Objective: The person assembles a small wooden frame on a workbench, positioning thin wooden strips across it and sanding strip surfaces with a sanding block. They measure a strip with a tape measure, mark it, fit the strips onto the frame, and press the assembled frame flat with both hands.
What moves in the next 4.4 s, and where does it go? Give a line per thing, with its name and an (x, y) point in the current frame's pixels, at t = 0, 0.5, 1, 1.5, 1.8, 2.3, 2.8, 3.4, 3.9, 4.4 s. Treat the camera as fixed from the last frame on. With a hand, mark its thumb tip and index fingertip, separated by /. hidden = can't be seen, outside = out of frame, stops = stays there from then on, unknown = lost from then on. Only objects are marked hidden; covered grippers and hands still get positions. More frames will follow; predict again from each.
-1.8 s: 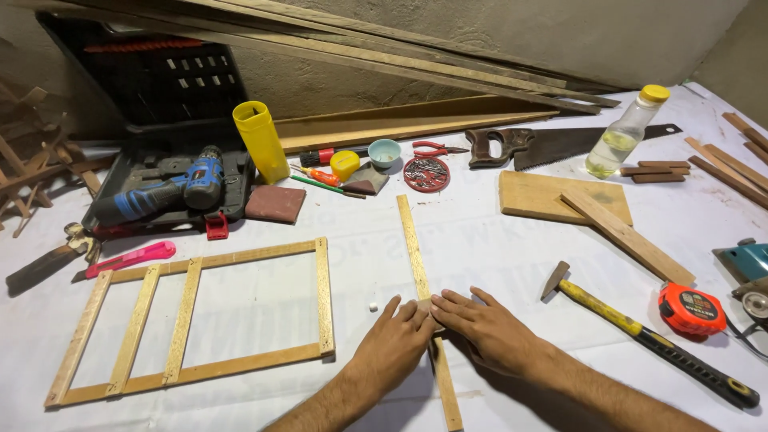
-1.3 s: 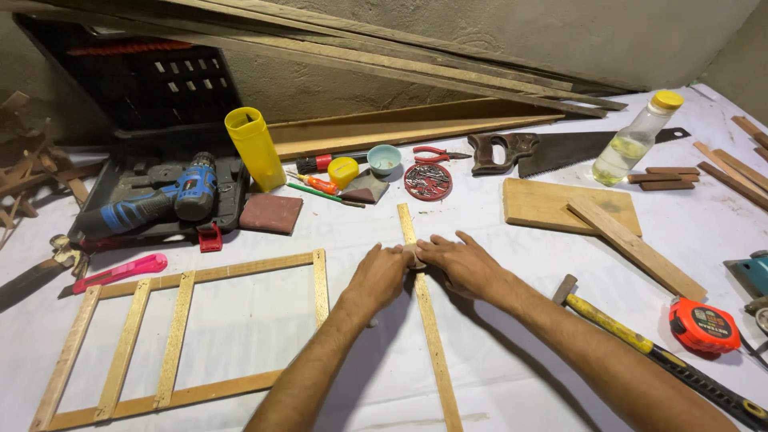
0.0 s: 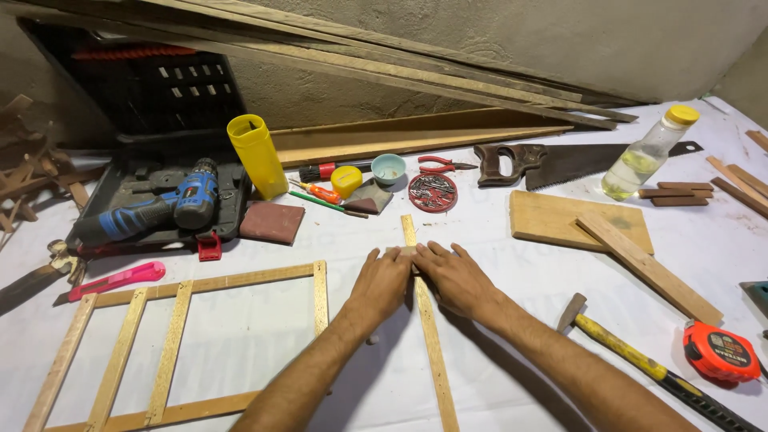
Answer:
folded sandpaper block: (410, 256) (428, 293) (589, 303) (642, 305) (636, 301) (633, 310) (629, 320) stops
left hand: (397, 280)/(405, 266) (411, 310)/(415, 307) (563, 286)/(545, 278) (614, 286)/(597, 273) (606, 279)/(589, 266) (516, 272)/(501, 257) (418, 365)/(406, 319) (427, 377)/(420, 326) (419, 372)/(415, 309) (421, 337)/(430, 303)
right hand: (428, 279)/(416, 257) (460, 312)/(435, 289) (606, 296)/(600, 279) (663, 308)/(665, 296) (661, 300)/(672, 283) (593, 282)/(599, 282) (440, 334)/(448, 311) (428, 351)/(441, 308) (422, 340)/(432, 299) (444, 328)/(454, 292)

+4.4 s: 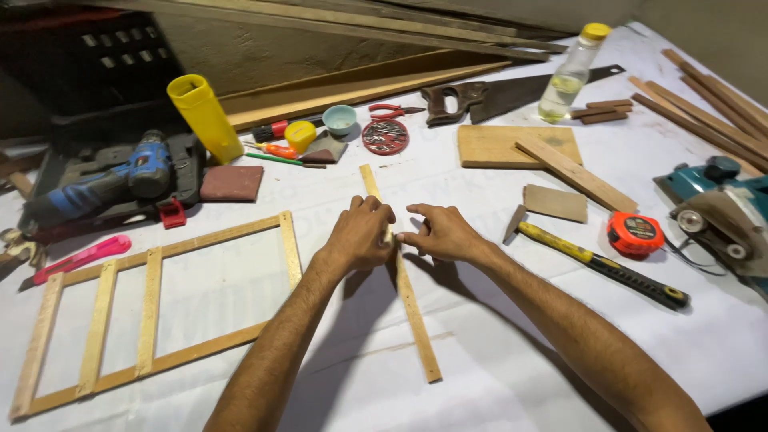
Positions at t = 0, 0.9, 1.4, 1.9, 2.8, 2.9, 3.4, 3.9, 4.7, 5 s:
folded sandpaper block: (556, 204) (561, 199) (569, 192) (410, 206) (392, 261) (388, 243) (372, 197) (395, 285) (376, 206) (375, 222)
left hand: (385, 249)/(389, 219) (539, 207)/(526, 170) (544, 188)/(540, 182) (394, 200)/(402, 187) (378, 279)/(383, 261) (372, 264)/(379, 251) (363, 208)/(367, 204) (385, 301)/(386, 286) (364, 227)/(371, 222) (363, 235)/(369, 231)
right hand: (403, 238)/(410, 209) (559, 225)/(568, 207) (571, 205)/(591, 173) (427, 210)/(415, 200) (411, 277)/(392, 256) (406, 261)/(388, 240) (391, 209)/(375, 192) (420, 307)/(400, 281) (399, 222)/(376, 203) (399, 238)/(381, 218)

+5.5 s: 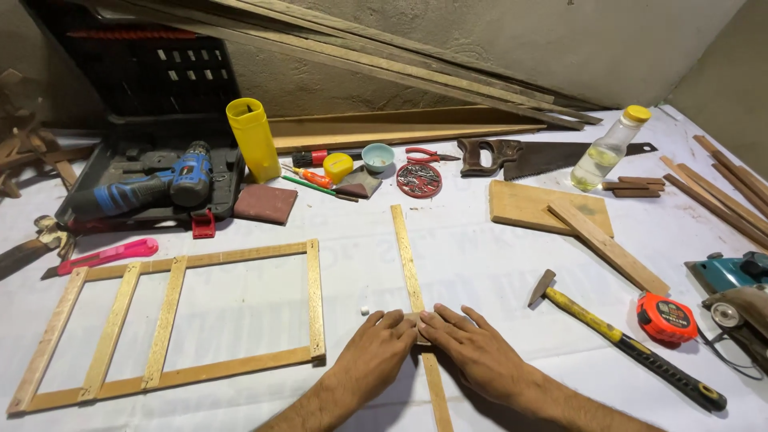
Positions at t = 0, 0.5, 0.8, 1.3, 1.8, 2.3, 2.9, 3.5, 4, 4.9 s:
folded sandpaper block: (418, 326) (400, 240) (400, 246) (412, 320) (402, 251) (407, 275) (410, 260) (451, 196) (502, 180) (563, 237)
left hand: (393, 342)/(406, 327) (387, 252)/(392, 250) (388, 258)/(393, 255) (389, 337)/(395, 335) (386, 267)/(392, 263) (389, 290)/(396, 288) (388, 277)/(399, 264) (348, 217)/(358, 206) (342, 203)/(351, 192) (539, 230)/(535, 228)
right hand: (441, 353)/(423, 321) (422, 259)/(403, 238) (419, 265)/(404, 243) (442, 347)/(422, 319) (423, 268)/(407, 249) (435, 295)/(416, 277) (429, 281)/(417, 260) (465, 204)/(457, 206) (523, 184)/(507, 181) (591, 237)/(571, 240)

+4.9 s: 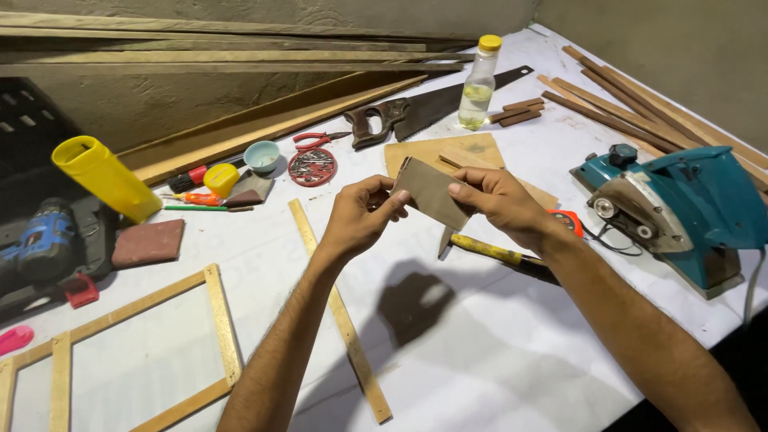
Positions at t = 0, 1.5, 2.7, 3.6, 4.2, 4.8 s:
folded sandpaper block: (432, 193) (464, 215) stops
left hand: (406, 194)/(407, 192) (339, 241)/(341, 220) (282, 286)/(277, 268) (324, 284)/(294, 238) (350, 265)/(320, 228) (479, 246)/(471, 216)
right hand: (452, 187)/(440, 194) (355, 267)/(349, 244) (322, 262)/(317, 255) (306, 256)/(306, 250) (379, 229)/(378, 225) (506, 238)/(505, 219)

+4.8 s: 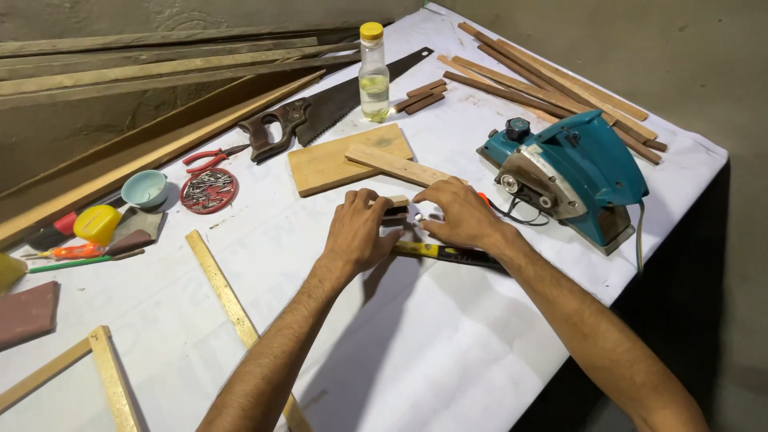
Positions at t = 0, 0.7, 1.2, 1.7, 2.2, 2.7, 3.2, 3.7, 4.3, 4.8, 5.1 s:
folded sandpaper block: (394, 209) (394, 209) (394, 209) (394, 209) (394, 209) (394, 209) (394, 209) (394, 209) (394, 209) (394, 209) (355, 218)
orange tape measure: (482, 203) (391, 228) (242, 325) (311, 313) (271, 291) (273, 295) (270, 296) (319, 272) (478, 226) (481, 243) (481, 243)
left hand: (397, 237)/(385, 207) (332, 243)/(330, 228) (202, 339)/(197, 327) (204, 240)/(200, 232) (190, 263)/(185, 239) (206, 263)/(202, 242) (195, 250)/(195, 234) (209, 187)/(179, 169) (452, 220)/(448, 220) (372, 220)/(365, 208) (297, 222)/(291, 215)
right hand: (422, 223)/(418, 204) (378, 256)/(367, 211) (210, 377)/(200, 328) (247, 307)/(265, 335) (222, 266)/(231, 303) (214, 266)/(238, 297) (219, 268)/(242, 298) (295, 241)/(285, 255) (460, 248)/(470, 232) (401, 254)/(402, 218) (381, 222)/(371, 219)

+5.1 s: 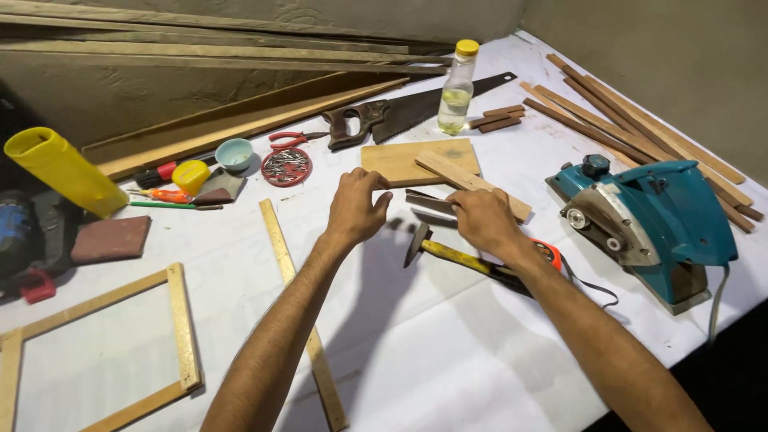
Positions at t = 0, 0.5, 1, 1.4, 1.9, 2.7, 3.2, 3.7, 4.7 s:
folded sandpaper block: (432, 206) (344, 212) (302, 245) (290, 258) (311, 305) (298, 269) (303, 279) (285, 257) (278, 244)
left hand: (389, 196)/(384, 189) (319, 206)/(306, 188) (253, 219)/(262, 233) (259, 263)/(247, 249) (298, 325)/(302, 308) (282, 286)/(291, 285) (278, 301)/(295, 282) (267, 269)/(276, 265) (262, 260)/(269, 251)
right hand: (459, 213)/(450, 209) (368, 207)/(356, 206) (309, 253)/(300, 241) (299, 256)/(292, 254) (329, 327)/(303, 309) (312, 281)/(293, 266) (322, 291)/(300, 275) (304, 269)/(287, 255) (293, 255)/(277, 242)

